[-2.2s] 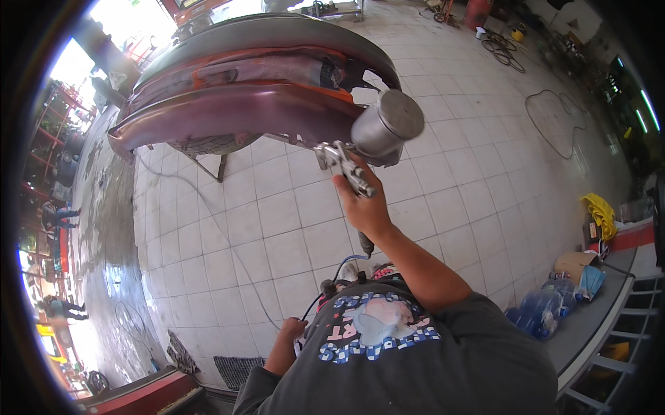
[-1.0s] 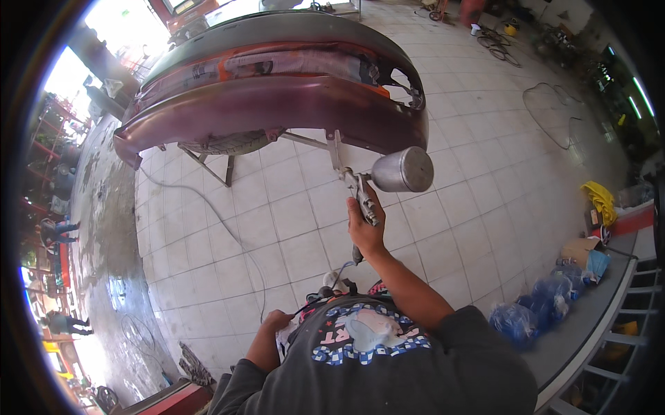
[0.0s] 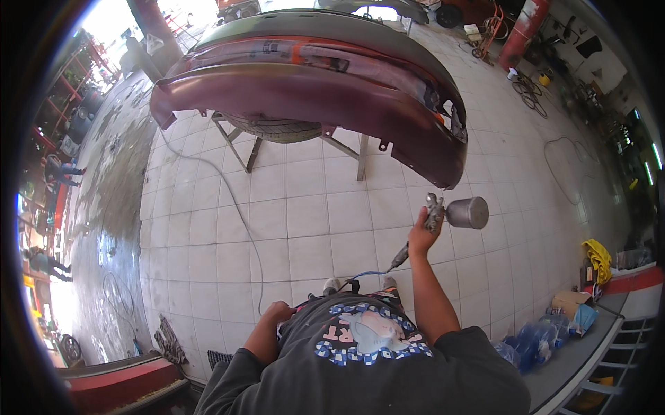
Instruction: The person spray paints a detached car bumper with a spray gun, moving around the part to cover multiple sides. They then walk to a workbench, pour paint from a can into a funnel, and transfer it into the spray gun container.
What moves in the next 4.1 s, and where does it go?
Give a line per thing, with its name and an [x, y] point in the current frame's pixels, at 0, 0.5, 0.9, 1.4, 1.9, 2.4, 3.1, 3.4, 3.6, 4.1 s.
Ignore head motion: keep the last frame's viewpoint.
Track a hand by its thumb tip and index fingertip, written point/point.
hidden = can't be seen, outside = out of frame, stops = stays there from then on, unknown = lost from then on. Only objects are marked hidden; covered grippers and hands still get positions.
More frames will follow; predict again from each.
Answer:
metal spray gun with cup: [443, 213] [332, 166] [389, 179] [412, 215] [411, 207] [336, 171] [348, 166] [420, 193] [419, 188] [274, 128]
round metal paint cup lid: [479, 213] [368, 148] [435, 166] [461, 208] [461, 210] [383, 164] [399, 153] [473, 190] [475, 185] [322, 96]
white stained rag: [283, 329] [279, 334] [276, 338] [332, 285] [325, 262] [262, 242] [232, 256] [246, 250] [245, 254] [222, 268]
gray air hose with blue end: [241, 216] [221, 226] [220, 228] [233, 218] [208, 192] [187, 179] [183, 177] [191, 180] [190, 177] [167, 176]
left hand: [298, 310]/[288, 313] [282, 326]/[273, 329] [283, 321]/[279, 320] [365, 263]/[371, 258] [358, 249]/[365, 245] [263, 215]/[267, 218] [240, 235]/[241, 240] [255, 236]/[257, 244] [256, 244]/[258, 249] [243, 260]/[243, 259]
right hand: [424, 208]/[435, 205] [310, 178]/[323, 165] [363, 188]/[378, 174] [396, 222]/[396, 219] [389, 206]/[397, 201] [308, 171]/[327, 161] [320, 169]/[337, 161] [390, 186]/[409, 185] [387, 176]/[407, 178] [247, 136]/[268, 125]

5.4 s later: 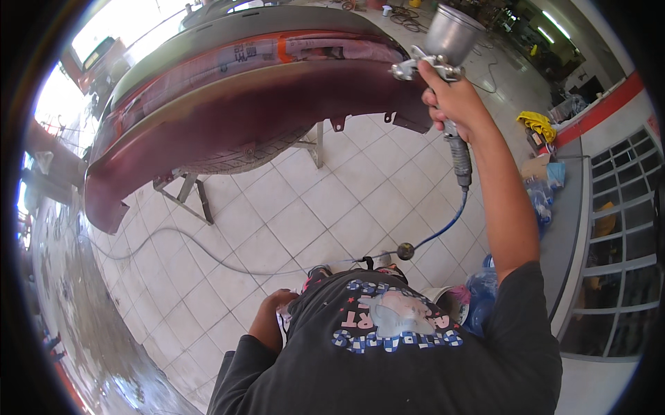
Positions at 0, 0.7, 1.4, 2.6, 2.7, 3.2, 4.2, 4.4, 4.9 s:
metal spray gun with cup: [439, 62] [334, 63] [490, 72] [466, 150] [458, 145] [433, 109] [451, 113] [452, 113] [423, 83]
round metal paint cup lid: [460, 16] hidden hidden [463, 139] [453, 135] [429, 101] [443, 101] [442, 98] [415, 69]
white stained rag: [283, 320] [292, 326] [287, 315] hidden hidden hidden [473, 226] [470, 223] [475, 206]
gray air hose with blue end: [249, 272] [260, 281] [347, 235] [443, 144] [442, 140] [437, 121] [449, 120] [454, 124] [425, 99]
left hand: [299, 297]/[296, 298] [302, 304]/[301, 304] [309, 288]/[302, 290] [418, 239]/[410, 243] [423, 240]/[410, 243] [497, 244]/[487, 253] [484, 217]/[473, 223] [475, 212]/[461, 224] [478, 197]/[469, 208]
right hand: [418, 64]/[423, 83] [267, 24]/[286, 54] [476, 72]/[473, 84] [471, 158]/[467, 154] [465, 153]/[465, 156] [437, 113]/[437, 118] [459, 118]/[456, 122] [461, 119]/[459, 125] [427, 88]/[425, 92]

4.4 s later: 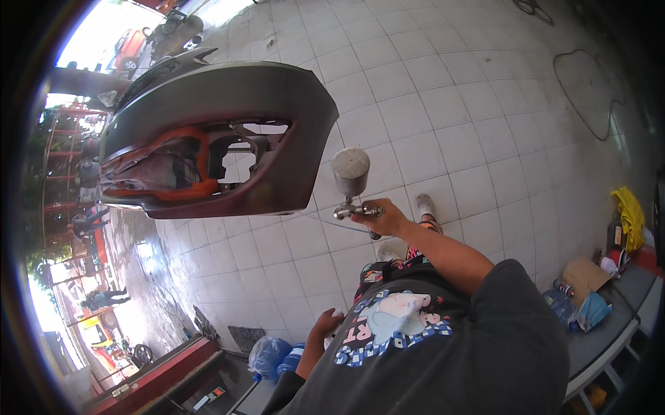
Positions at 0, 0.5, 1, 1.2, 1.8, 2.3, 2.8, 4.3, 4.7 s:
metal spray gun with cup: [351, 197] [379, 110] [372, 114] [363, 143] [357, 122] [369, 78] [358, 132] [354, 114] [310, 185]
round metal paint cup lid: [351, 163] [376, 82] [369, 85] [358, 111] [351, 88] [361, 53] [359, 89] [355, 70] [296, 130]
white stained rag: [335, 320] [357, 309] [369, 302] [373, 299] [374, 319] [377, 311] [451, 319] [386, 316] [375, 326]
gray air hose with blue end: [327, 222] [355, 146] [356, 152] [340, 169] [346, 167] [357, 140] [343, 193] [342, 183] [377, 229]
left hand: [344, 316]/[335, 311] [365, 305]/[357, 305] [385, 294]/[377, 293] [382, 291]/[375, 289] [377, 304]/[371, 303] [380, 297]/[371, 295] outside [385, 298]/[386, 299] [377, 310]/[379, 312]
right hand: [352, 217]/[363, 218] [372, 123]/[379, 126] [368, 128]/[375, 131] [362, 162]/[371, 164] [356, 143]/[366, 143] [362, 94]/[372, 95] [354, 155]/[362, 155] [351, 132]/[366, 142] [313, 208]/[334, 212]

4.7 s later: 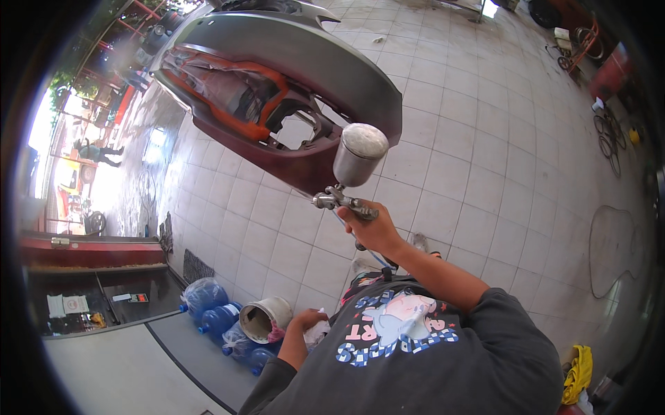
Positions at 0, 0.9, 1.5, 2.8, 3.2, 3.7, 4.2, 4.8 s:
metal spray gun with cup: [347, 189] [470, 138] [530, 251] [551, 125] [513, 75] [459, 66] [389, 25] [386, 31]
round metal paint cup lid: [365, 140] [488, 115] [533, 234] [559, 100] [514, 47] [443, 53] [378, 11] [378, 21]
white stained rag: [317, 330] [356, 323] [405, 318] [549, 193] [529, 136] [468, 232] hidden hidden
gray air hose with blue end: [376, 256] [405, 174] [437, 212] [505, 153] [466, 133] [450, 110] [436, 60] [451, 60]
left hand: [326, 318]/[326, 320] [366, 306]/[363, 306] [409, 305]/[402, 303] [555, 171]/[551, 170] [535, 116]/[528, 115] [467, 218]/[460, 225] [497, 170]/[496, 173] [500, 164]/[499, 172]
right hand: [339, 209]/[351, 222] [457, 143]/[461, 142] [525, 265]/[526, 253] [553, 141]/[550, 148] [521, 91]/[512, 88] [473, 78]/[458, 72] [405, 35]/[389, 29] [396, 41]/[381, 29]

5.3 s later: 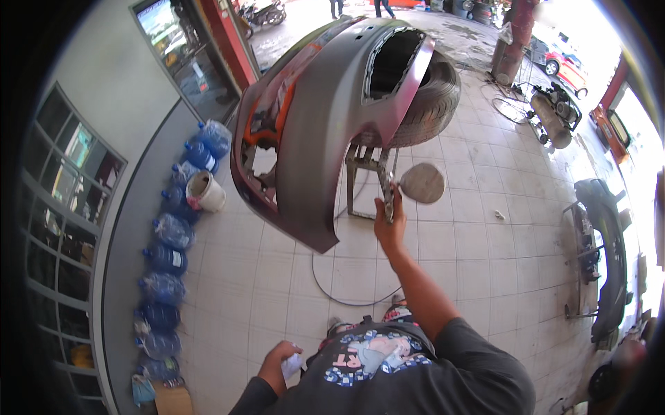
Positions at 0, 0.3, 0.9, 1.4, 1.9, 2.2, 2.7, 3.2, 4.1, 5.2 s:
metal spray gun with cup: [399, 192] [401, 190] [386, 269] [360, 284] [378, 244] [398, 181] [456, 123] [465, 310] outside outside
round metal paint cup lid: [424, 184] [418, 172] [377, 268] [352, 271] [386, 214] [411, 137] [492, 95] [506, 321] hidden hidden
white stained rag: [292, 364] [302, 378] [333, 388] [302, 385] [284, 365] [283, 357] [287, 359] [373, 350] outside outside
gray air hose with blue end: [332, 297] [333, 294] [349, 282] [328, 296] [298, 308] [301, 310] [321, 288] [337, 294] [393, 395] hidden
left hand: [303, 351]/[299, 352] [312, 360]/[309, 362] [344, 367]/[339, 370] [316, 360]/[311, 362] [294, 353]/[290, 352] [294, 345]/[292, 345] [296, 342]/[298, 343] [413, 339]/[422, 327] outside outside
right hand: [379, 200]/[394, 182] [390, 211]/[392, 192] [395, 278]/[387, 271] [366, 295]/[365, 285] [371, 267]/[376, 249] [385, 206]/[388, 187] [431, 133]/[432, 138] [448, 305]/[448, 302] outside outside

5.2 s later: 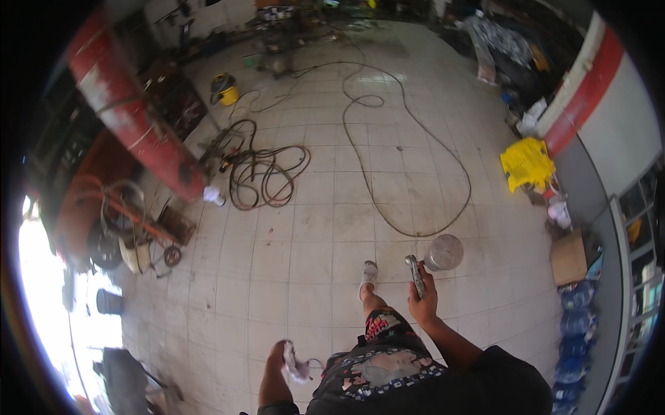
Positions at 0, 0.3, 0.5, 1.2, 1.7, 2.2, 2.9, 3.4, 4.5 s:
metal spray gun with cup: [424, 268] [398, 181] [379, 141] [343, 79] [331, 36] [319, 26] [311, 14] [314, 8] [303, 3]
round metal paint cup lid: [447, 251] [411, 168] [389, 128] [347, 52] [333, 31] [322, 23] [314, 4] [316, 0] [309, 2]
white stained rag: [295, 364] [325, 264] [325, 210] [347, 56] [317, 46] [317, 30] [308, 15] [308, 9] [302, 3]
left hand: [287, 340]/[291, 344] [311, 240]/[330, 247] [303, 189]/[326, 195] [356, 51]/[350, 55] [317, 40]/[318, 44] [319, 25]/[320, 29] [310, 13]/[311, 15] [313, 8]/[313, 10] [302, 3]/[303, 4]
right hand: [408, 283]/[417, 265] [389, 199]/[394, 178] [374, 156]/[376, 138] [342, 84]/[341, 78] [331, 41]/[330, 36] [320, 30]/[319, 26] [311, 5]/[312, 3] [314, 1]/outside outside/[308, 2]

